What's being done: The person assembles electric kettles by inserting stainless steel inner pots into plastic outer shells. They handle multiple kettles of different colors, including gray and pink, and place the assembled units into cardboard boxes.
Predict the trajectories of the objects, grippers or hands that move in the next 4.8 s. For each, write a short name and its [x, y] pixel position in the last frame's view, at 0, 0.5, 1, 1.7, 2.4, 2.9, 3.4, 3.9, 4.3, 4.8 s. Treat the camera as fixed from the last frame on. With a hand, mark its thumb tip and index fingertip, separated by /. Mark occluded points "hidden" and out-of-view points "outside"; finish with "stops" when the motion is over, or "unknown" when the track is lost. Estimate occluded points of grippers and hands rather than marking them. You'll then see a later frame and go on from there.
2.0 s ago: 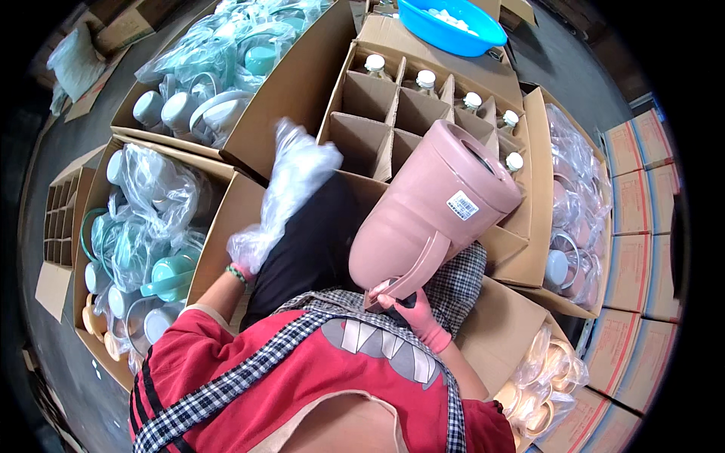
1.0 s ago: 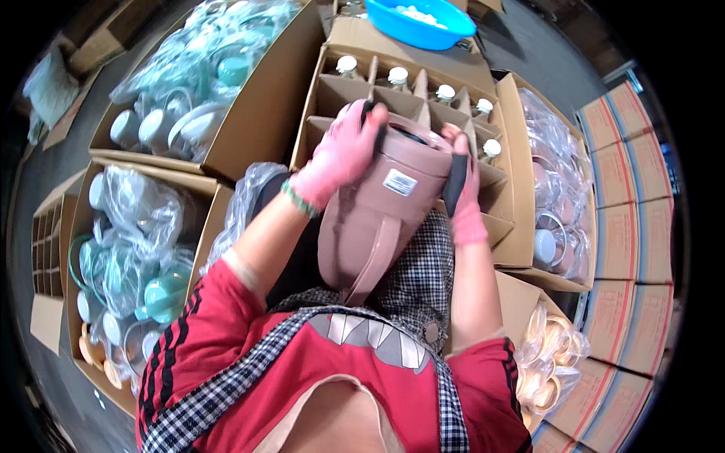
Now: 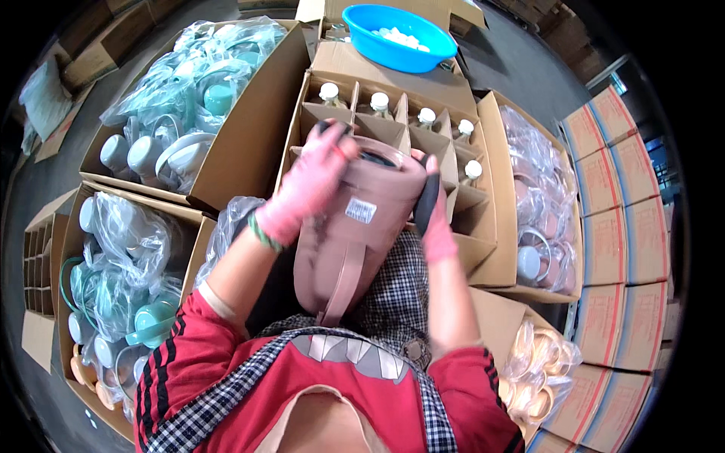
pink kettle shell: [349, 236] [341, 242] [346, 264] [350, 233] stops
pink round base cap: [378, 162] [363, 161] [409, 159] [355, 75] [314, 115] [288, 121] [264, 86] [300, 116] [271, 137] [276, 131]
shiny silver inner liner: [471, 173] [471, 173] [471, 173] [471, 173] [467, 190] [495, 170] [408, 65] [410, 129] [380, 162] [375, 183]
left hand: [361, 166]/[357, 136] [333, 136]/[329, 112] [388, 208]/[392, 140] [333, 113]/[327, 91] [295, 143]/[308, 139] [282, 132]/[297, 123] [328, 61]/[349, 70] [309, 101]/[327, 89] [296, 115]/[319, 111] [317, 115]/[330, 110]
right hand: [429, 163]/[411, 156] [430, 164]/[417, 150] [484, 139]/[441, 126] [386, 104]/[366, 125] [459, 180]/[478, 171] [515, 157]/[535, 154] [482, 157]/[477, 139] [444, 141]/[445, 124] [408, 195]/[408, 153] [384, 173]/[389, 162]

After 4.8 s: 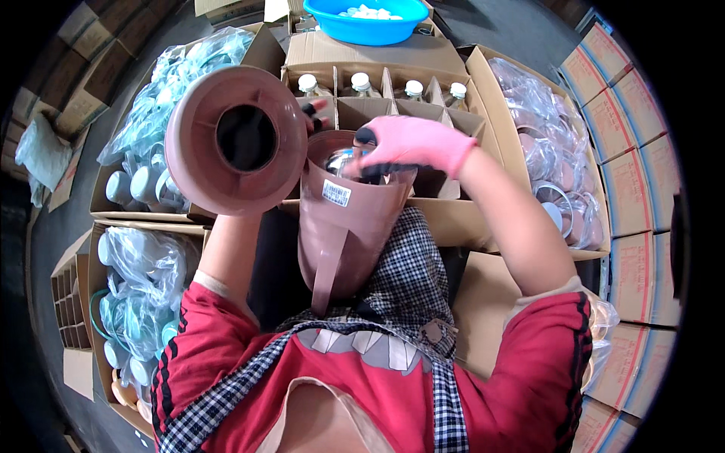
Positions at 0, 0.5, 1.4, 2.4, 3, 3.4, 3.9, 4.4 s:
pink kettle shell: [346, 226] [349, 225] [351, 231] [344, 233] [342, 225] [346, 224] [359, 235] [347, 235]
pink round base cap: [238, 139] [372, 133] [376, 146] [356, 160] [341, 153] [344, 151] [367, 154] [358, 167]
left hand: [273, 112]/[287, 104] [343, 155]/[329, 91] [352, 173]/[333, 129] [297, 114]/[298, 107] [303, 131]/[314, 123] [297, 128]/[304, 124] [323, 136]/[319, 119] [317, 137]/[333, 121]
right hand: [360, 153]/[368, 140] [438, 110]/[401, 115] [430, 123]/[400, 131] [430, 149]/[409, 138] [401, 127]/[388, 129] [399, 135]/[393, 130] [425, 109]/[410, 115] [397, 140]/[384, 133]

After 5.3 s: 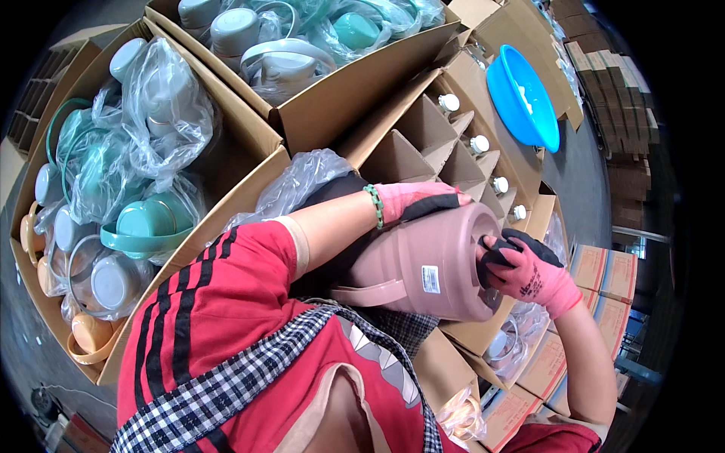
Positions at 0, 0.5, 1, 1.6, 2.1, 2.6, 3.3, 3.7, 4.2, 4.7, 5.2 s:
pink kettle shell: [408, 270] [416, 263] [437, 280] [437, 280] [437, 280] [437, 280] [437, 280] [437, 280] [447, 257] [374, 255] [307, 226]
pink round base cap: [480, 260] [482, 245] [523, 283] [523, 283] [523, 283] [523, 283] [523, 283] [523, 283] [515, 254] [382, 204] [180, 115]
clear plastic bag: [294, 183] [294, 183] [464, 153] [566, 201] [579, 194] [593, 242] [513, 171] [429, 235] [455, 235] [374, 198] [300, 177]
left hand: [467, 198]/[466, 222] [406, 194]/[395, 157] outside [578, 142]/[556, 150] [510, 179]/[527, 166] [514, 281]/[545, 212] [441, 159]/[441, 154] [324, 289]/[332, 285] [415, 288]/[418, 262] [330, 254]/[337, 249] [218, 255]/[248, 231]
right hand: [499, 282]/[492, 274] [487, 243]/[488, 244] [550, 286]/[524, 259] [435, 298]/[446, 274] [602, 272]/[580, 218] [573, 253]/[559, 227] [477, 261]/[484, 247] [409, 296]/[407, 283] [421, 312]/[432, 295] [399, 323]/[433, 292] [437, 295]/[460, 247]

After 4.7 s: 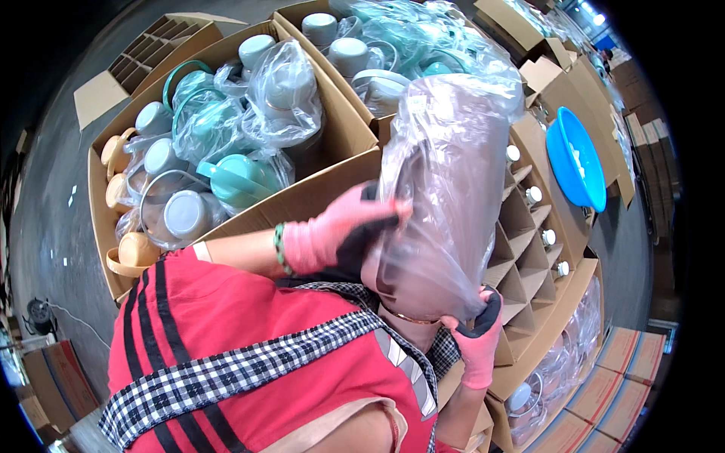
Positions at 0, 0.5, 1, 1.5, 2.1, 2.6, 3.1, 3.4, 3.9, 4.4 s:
pink kettle shell: [439, 215] [394, 185] [297, 129] [310, 97] [375, 98] [309, 100] [315, 161] [319, 145] stops
pink round base cap: [453, 119] [359, 66] hidden hidden hidden hidden hidden hidden hidden hidden
clear plastic bag: [444, 187] [396, 156] [277, 118] [261, 107] [361, 93] [279, 114] [300, 156] [311, 136] stops
gray kettle shell: [288, 93] [288, 93] [288, 93] [288, 93] [288, 93] [288, 93] [288, 93] [289, 86] [284, 49] [513, 59]
clear plastic bag: [285, 105] [285, 105] [285, 105] [285, 105] [285, 105] [285, 105] [285, 105] [286, 86] [286, 55] [498, 116]
left hand: [408, 204]/[412, 209] [317, 193]/[345, 187] [258, 157]/[299, 150] [211, 112]/[227, 112] [287, 165]/[288, 161] [276, 83]/[277, 73] [241, 183]/[242, 163] [279, 135]/[279, 118] [276, 1]/outside unknown
right hand: [441, 319]/[477, 296] [481, 291]/[505, 252] [471, 20]/[440, 4] outside outside outside [341, 140]/[357, 113] [346, 163]/[355, 128] [466, 254]/[474, 240] [541, 198]/[576, 181]

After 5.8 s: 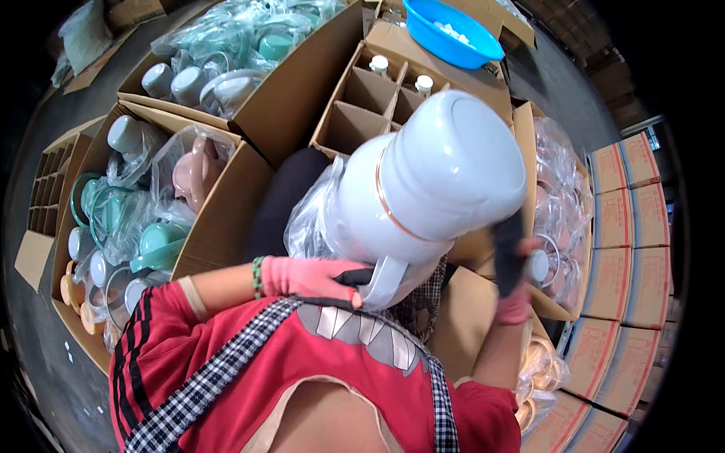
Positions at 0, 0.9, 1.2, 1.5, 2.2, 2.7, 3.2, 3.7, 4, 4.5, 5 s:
gray kettle shell: [391, 204] [411, 169] [413, 170] [423, 170] [414, 152] [410, 159] [376, 193] [377, 215] [371, 208] [368, 186] [376, 217]
gray round base cap: hidden hidden hidden hidden [443, 48] [461, 74] [423, 124] [416, 168] [409, 158] [415, 151] [414, 152]
clear plastic bag: [317, 221] [351, 186] [346, 190] [346, 216] [331, 214] [331, 229] [332, 251] stops
left hand: [362, 303]/[381, 293] [428, 259]/[424, 254] [389, 282]/[404, 252] [314, 219]/[314, 210] [314, 224]/[317, 229] [332, 214]/[334, 207] [319, 187]/[315, 183] [383, 164]/[380, 134] [384, 109]/[400, 111] [429, 236]/[441, 180] [405, 153]/[395, 119]
right hand: [523, 240]/[508, 189] [490, 143]/[508, 114] [408, 240]/[397, 224] [490, 194]/[487, 154] [426, 225]/[436, 221] [386, 272]/[399, 254] [374, 254]/[377, 236] [353, 261]/[353, 254] [457, 192]/[456, 180] [474, 164]/[441, 157] [459, 163]/[456, 150]

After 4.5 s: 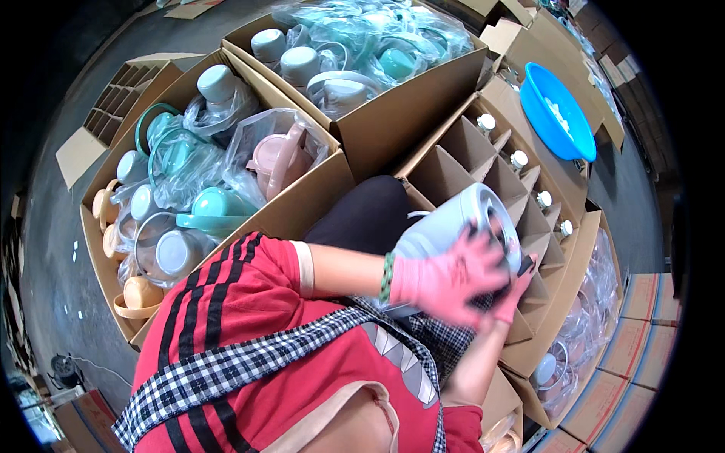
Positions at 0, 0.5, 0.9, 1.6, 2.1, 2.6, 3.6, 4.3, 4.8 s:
gray kettle shell: [436, 240] [430, 272] [431, 261] [420, 271] [439, 248] stops
gray round base cap: [494, 229] [493, 230] [494, 213] [505, 205] [552, 142] [480, 139] [486, 148] [444, 96] [443, 127]
shiny silver inner liner: [563, 230] [563, 230] [563, 230] [563, 230] [563, 230] [559, 235] [551, 243] [556, 149] [518, 185]
left hand: [477, 316]/[509, 272] [490, 233]/[493, 196] [478, 174]/[477, 169] [494, 263]/[532, 215] [545, 167]/[535, 138] [455, 126]/[464, 132] [461, 138]/[469, 143] [508, 120]/[517, 119] [463, 121]/[474, 124]
right hand: [536, 259]/[509, 239] [526, 255]/[525, 239] [537, 247]/[524, 222] [558, 228]/[528, 201] [542, 160]/[551, 149] [573, 205]/[560, 205] [558, 238]/[566, 245] [579, 266]/[572, 244] [539, 216]/[545, 201]

